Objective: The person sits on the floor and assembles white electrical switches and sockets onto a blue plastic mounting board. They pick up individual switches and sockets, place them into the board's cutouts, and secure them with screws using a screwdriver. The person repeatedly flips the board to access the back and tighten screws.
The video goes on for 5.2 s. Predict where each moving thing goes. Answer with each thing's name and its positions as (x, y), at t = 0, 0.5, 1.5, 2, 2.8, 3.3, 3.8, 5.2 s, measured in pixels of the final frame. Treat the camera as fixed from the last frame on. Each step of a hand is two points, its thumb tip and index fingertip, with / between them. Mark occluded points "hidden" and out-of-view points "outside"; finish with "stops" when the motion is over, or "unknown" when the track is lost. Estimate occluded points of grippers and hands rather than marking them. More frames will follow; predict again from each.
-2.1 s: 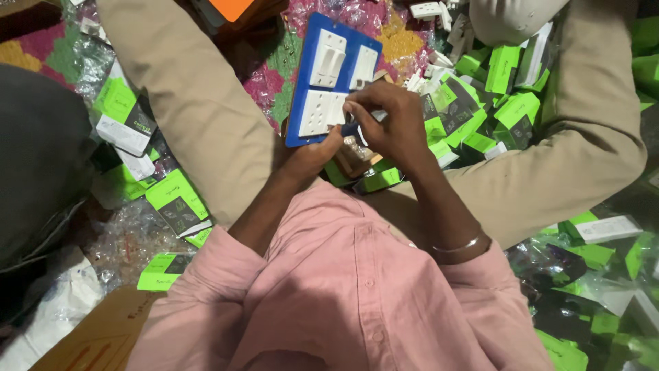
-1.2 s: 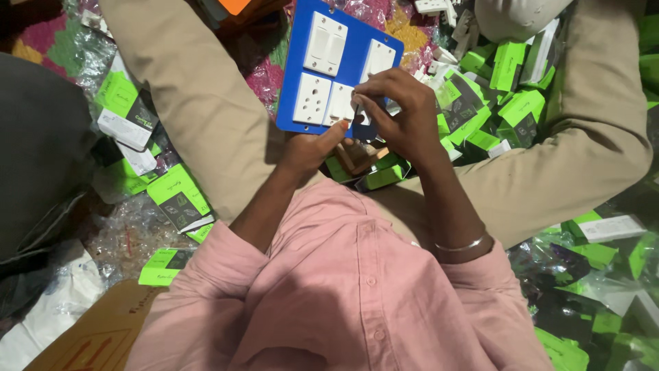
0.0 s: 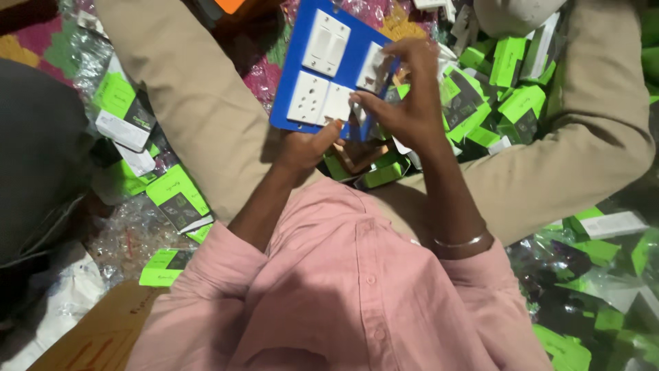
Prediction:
blue switch board with white switches: (335, 72) (343, 82) (340, 85) (338, 80) (343, 86) (346, 90) (345, 92) (299, 110)
left hand: (338, 123)/(342, 112) (337, 130)/(347, 112) (332, 129)/(336, 103) (335, 124)/(339, 106) (335, 128)/(343, 102) (336, 132)/(346, 102) (336, 134)/(347, 106) (304, 153)/(293, 114)
right hand: (356, 95)/(385, 52) (360, 113)/(373, 39) (363, 107)/(381, 43) (356, 108)/(362, 99) (359, 111)/(386, 45) (360, 119)/(378, 52) (359, 119)/(378, 58) outside

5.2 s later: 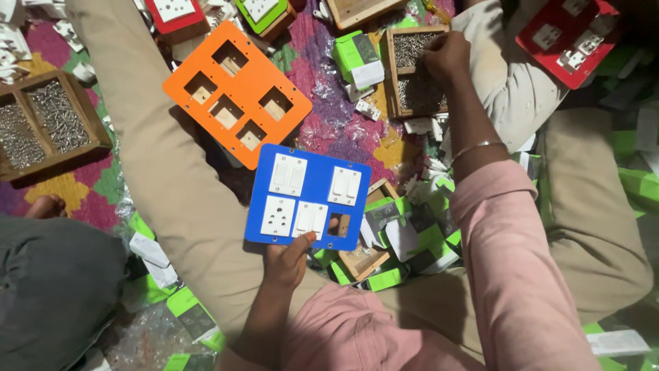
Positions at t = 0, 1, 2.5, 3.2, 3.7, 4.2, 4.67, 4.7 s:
blue switch board with white switches: (308, 198) (320, 162) (280, 147) (282, 148) (308, 144) (320, 145) (326, 150) (326, 149)
left hand: (313, 237)/(302, 201) (318, 205)/(321, 177) (277, 190)/(278, 158) (279, 190)/(277, 156) (309, 190)/(317, 164) (322, 193)/(324, 172) (329, 194)/(332, 187) (328, 194)/(331, 186)
right hand: (424, 48)/(428, 44) (421, 157)/(412, 153) (376, 169)/(377, 162) (372, 165)/(382, 158) (356, 198)/(358, 189) (336, 207)/(333, 198) (339, 207)/(347, 203) (339, 207)/(347, 202)

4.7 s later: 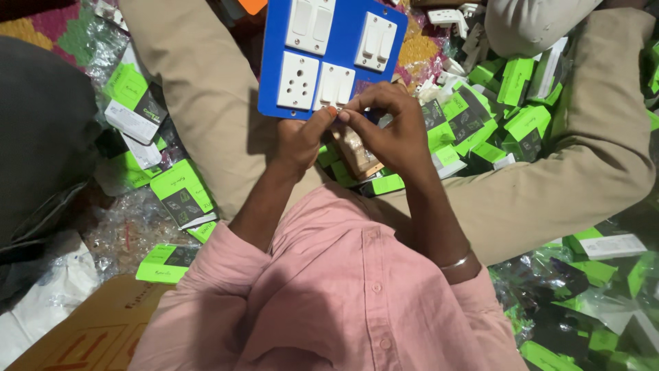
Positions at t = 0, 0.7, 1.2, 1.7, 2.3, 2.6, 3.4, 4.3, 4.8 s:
blue switch board with white switches: (331, 58) (337, 63) (336, 59) (357, 80) (355, 93) (369, 100) (326, 60) (298, 87) (297, 98)
left hand: (329, 111)/(332, 103) (331, 114)/(336, 103) (330, 105)/(332, 87) (336, 166)/(370, 141) (338, 157)/(372, 134) (347, 148)/(365, 118) (288, 98)/(301, 61) (266, 128)/(269, 84) (267, 143)/(272, 102)
right hand: (341, 118)/(350, 113) (343, 110)/(399, 56) (378, 91)/(383, 63) (429, 86)/(419, 66) (419, 85)/(403, 81) (454, 52)/(405, 78) (368, 311)/(358, 288) (430, 10)/(440, 1) (431, 13)/(430, 11)

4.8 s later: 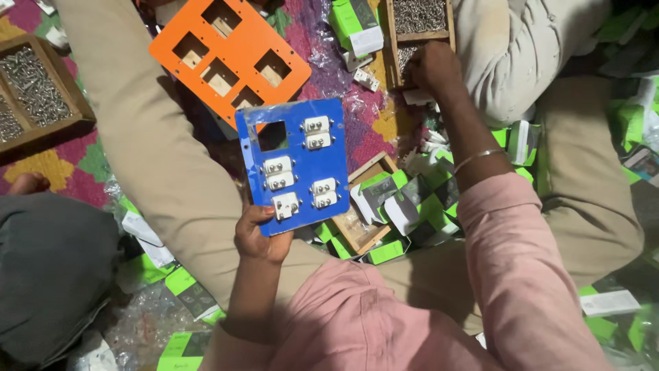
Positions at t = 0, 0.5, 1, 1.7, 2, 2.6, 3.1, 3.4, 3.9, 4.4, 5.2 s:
blue switch board with white switches: (293, 165) (300, 165) (309, 157) (351, 150) (354, 149) stops
left hand: (269, 211)/(270, 170) (275, 207)/(273, 164) (282, 202)/(277, 157) (319, 191)/(318, 143) (322, 190)/(321, 143) (325, 188)/(327, 139) (322, 187)/(324, 136) (324, 186)/(326, 135) (323, 186)/(326, 134) (321, 187)/(324, 135) (319, 188)/(321, 137)
right hand: (410, 65)/(409, 63) (407, 57)/(410, 62) (422, 51)/(430, 50) (355, 160)/(354, 151) (358, 158)/(359, 150) (362, 157)/(362, 147) (358, 156)/(365, 151) (362, 155)/(364, 147) (361, 158)/(370, 154) (360, 165)/(364, 148) (357, 166)/(367, 150)

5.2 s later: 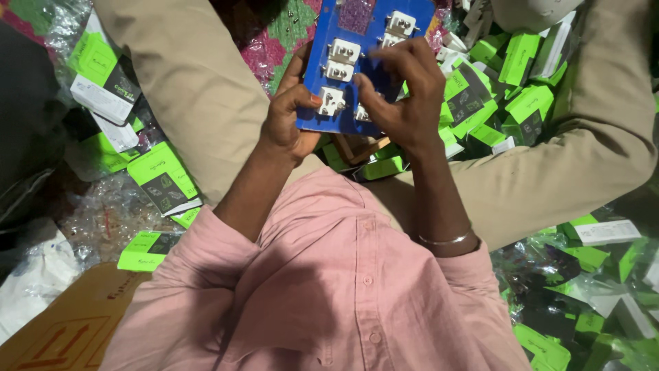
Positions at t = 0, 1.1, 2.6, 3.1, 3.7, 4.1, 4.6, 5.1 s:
blue switch board with white switches: (361, 58) (328, 68) (348, 69) (361, 57) (376, 51) (368, 59) (351, 62) (344, 48)
left hand: (313, 102)/(321, 41) (284, 117)/(290, 56) (309, 106)/(314, 55) (332, 86)/(334, 49) (351, 68)/(354, 29) (341, 81)/(345, 42) (316, 94)/(322, 46) (324, 97)/(320, 41)
right hand: (359, 77)/(374, 58) outside (346, 69)/(342, 51) (345, 57)/(347, 42) (367, 41)/(368, 28) (356, 54)/(358, 42) (348, 46)/(342, 35) (394, 46)/(369, 38)

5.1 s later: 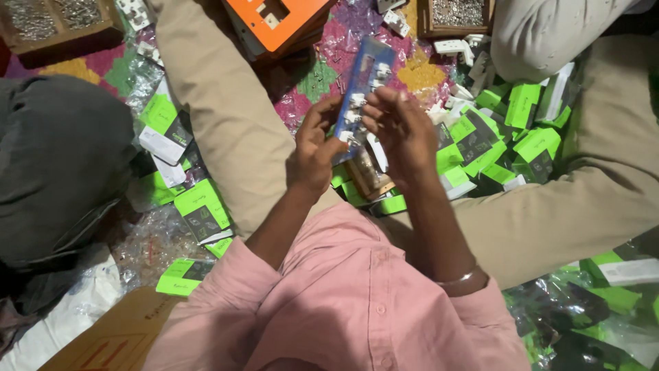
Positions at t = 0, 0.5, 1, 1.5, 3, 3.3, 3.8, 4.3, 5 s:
blue switch board with white switches: (362, 100) (358, 101) (310, 82) (317, 84) (372, 171) (373, 154) (343, 96) (349, 111) (354, 112)
left hand: (344, 141)/(342, 94) (326, 137)/(328, 91) (284, 124)/(279, 77) (288, 126)/(283, 79) (323, 142)/(363, 129) (289, 114)/(357, 118) (298, 112)/(346, 101) (331, 149)/(330, 147) (329, 145)/(335, 136)
right hand: (407, 96)/(385, 91) (396, 112)/(381, 98) (390, 94)/(392, 85) (394, 92)/(389, 83) (399, 110)/(402, 107) (419, 105)/(418, 102) (404, 130)/(404, 123) (404, 117)/(405, 107) (407, 124)/(406, 116)

